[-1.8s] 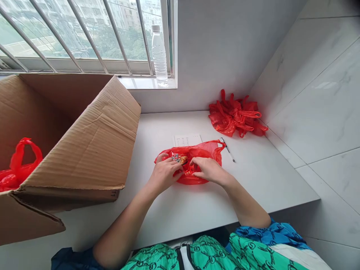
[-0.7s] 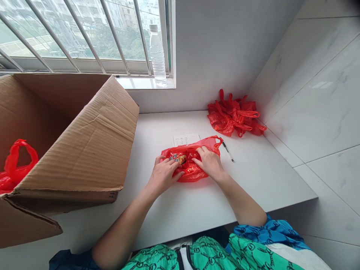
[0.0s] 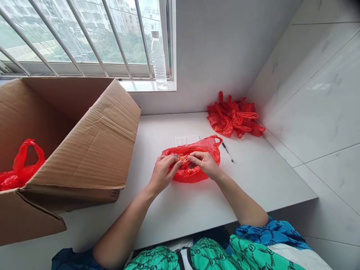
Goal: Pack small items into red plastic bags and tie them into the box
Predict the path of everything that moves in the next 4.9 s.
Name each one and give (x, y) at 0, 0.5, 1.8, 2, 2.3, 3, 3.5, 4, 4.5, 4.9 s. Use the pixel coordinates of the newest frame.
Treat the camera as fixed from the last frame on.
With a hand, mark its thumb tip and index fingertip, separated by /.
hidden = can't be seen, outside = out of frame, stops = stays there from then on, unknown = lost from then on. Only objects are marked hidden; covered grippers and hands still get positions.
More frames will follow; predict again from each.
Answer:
red plastic bag: (190, 165) (190, 165) (190, 165) (190, 165) (190, 165) (189, 163) (190, 162) (189, 154) (190, 159) (188, 160)
red candy with round white label: (184, 160) (186, 158) (185, 161) (182, 161) (181, 162) (197, 156) (197, 156) hidden hidden hidden
left hand: (180, 162)/(178, 168) (180, 163)/(183, 160) (180, 162)/(180, 167) (176, 158)/(176, 165) (174, 156)/(173, 165) (166, 153)/(164, 151) (165, 166)/(159, 172) (163, 118)/(157, 106) (184, 134)/(184, 125) (179, 139)/(181, 131)
right hand: (188, 157)/(187, 162) (192, 155)/(189, 152) (189, 156)/(188, 160) (188, 158)/(190, 163) (187, 160)/(189, 164) (213, 141)/(211, 141) (217, 140)/(219, 142) (230, 103)/(217, 97) (186, 126)/(175, 127) (193, 123)/(184, 134)

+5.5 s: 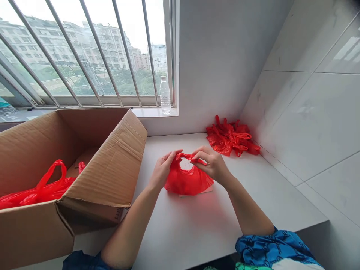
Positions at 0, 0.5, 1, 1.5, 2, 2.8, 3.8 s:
left hand: (176, 152)/(182, 152) (169, 159)/(169, 156) (188, 178)/(188, 169) stops
right hand: (192, 162)/(194, 165) (231, 184)/(226, 176) (187, 183)/(186, 163) (186, 183)/(186, 170) (187, 183)/(186, 170) (187, 183)/(186, 171) (195, 208)/(196, 214)

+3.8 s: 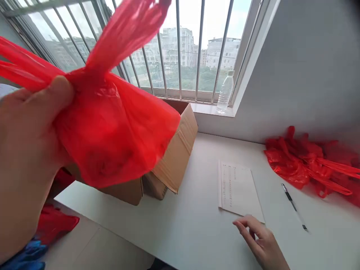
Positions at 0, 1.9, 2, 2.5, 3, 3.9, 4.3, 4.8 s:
red plastic bag: hidden (309, 156) (309, 156) (297, 158) (235, 181) (232, 180) (229, 193) (232, 187)
right hand: (238, 220)/(236, 226) (282, 164)/(279, 163) (289, 162)/(292, 159) (294, 152)/(292, 145) (252, 181)/(252, 188) (238, 188)/(241, 186) (247, 197)/(244, 197) (241, 193)/(239, 192)

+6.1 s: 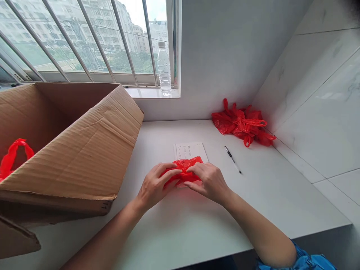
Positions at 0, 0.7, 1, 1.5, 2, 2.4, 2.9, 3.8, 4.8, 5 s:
red plastic bag: (185, 170) (187, 174) (187, 186) (186, 188) (196, 194) (195, 192) (193, 202) (199, 164) (184, 173) (186, 172)
left hand: (177, 178)/(180, 172) (173, 181)/(174, 181) (171, 184)/(173, 183) (166, 188)/(168, 188) (158, 200)/(165, 207) (173, 198)/(164, 206) (162, 196)/(172, 190) (170, 166)/(171, 147) (175, 178)/(168, 152) (172, 178)/(166, 154)
right hand: (186, 180)/(190, 175) (207, 181)/(209, 183) (216, 178)/(220, 180) (216, 189)/(224, 187) (242, 207)/(229, 195) (215, 191)/(236, 187) (200, 221)/(209, 205) (222, 156)/(229, 142) (198, 177)/(188, 173) (196, 173)/(191, 169)

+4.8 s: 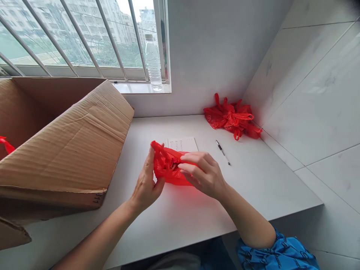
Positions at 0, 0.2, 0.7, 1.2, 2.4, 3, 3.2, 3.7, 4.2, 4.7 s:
dark red wrapped candy: hidden hidden hidden (172, 164) (173, 166) (172, 167) (173, 166) (181, 163) (198, 147) (206, 142)
left hand: (163, 172)/(154, 147) (160, 172)/(153, 149) (169, 182)/(181, 179) (149, 157)/(151, 154) (153, 161)/(153, 157) (153, 160)/(152, 155) (151, 160)/(149, 155) (150, 159)/(149, 154) (149, 158)/(148, 152) (152, 158)/(151, 152)
right hand: (185, 170)/(176, 166) (186, 167)/(181, 163) (186, 164)/(185, 168) (187, 157)/(183, 153) (183, 164)/(184, 165) (179, 165)/(176, 167) (179, 164)/(176, 167) (184, 165)/(179, 161) (194, 149)/(200, 146) (210, 139)/(202, 136)

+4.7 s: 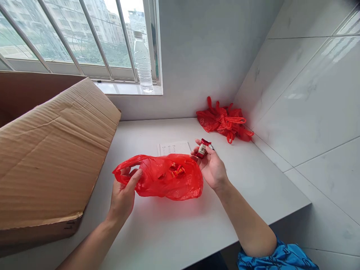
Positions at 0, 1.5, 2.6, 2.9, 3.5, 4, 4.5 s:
red plastic bag: (164, 177) (170, 182) (175, 168) (174, 180) (180, 178) (176, 180) (174, 162)
dark red wrapped candy: (202, 149) (174, 187) hidden hidden hidden hidden hidden
left hand: (142, 169)/(141, 162) (150, 187)/(137, 158) (132, 121)/(137, 114) (159, 145)/(159, 125) (167, 144)/(173, 132) (168, 144)/(172, 145) (133, 129)/(134, 134)
right hand: (207, 145)/(198, 142) (186, 171)/(190, 159) (186, 125)/(183, 111) (164, 140)/(156, 144) (178, 142)/(170, 134) (171, 146)/(177, 143) (201, 156)/(205, 160)

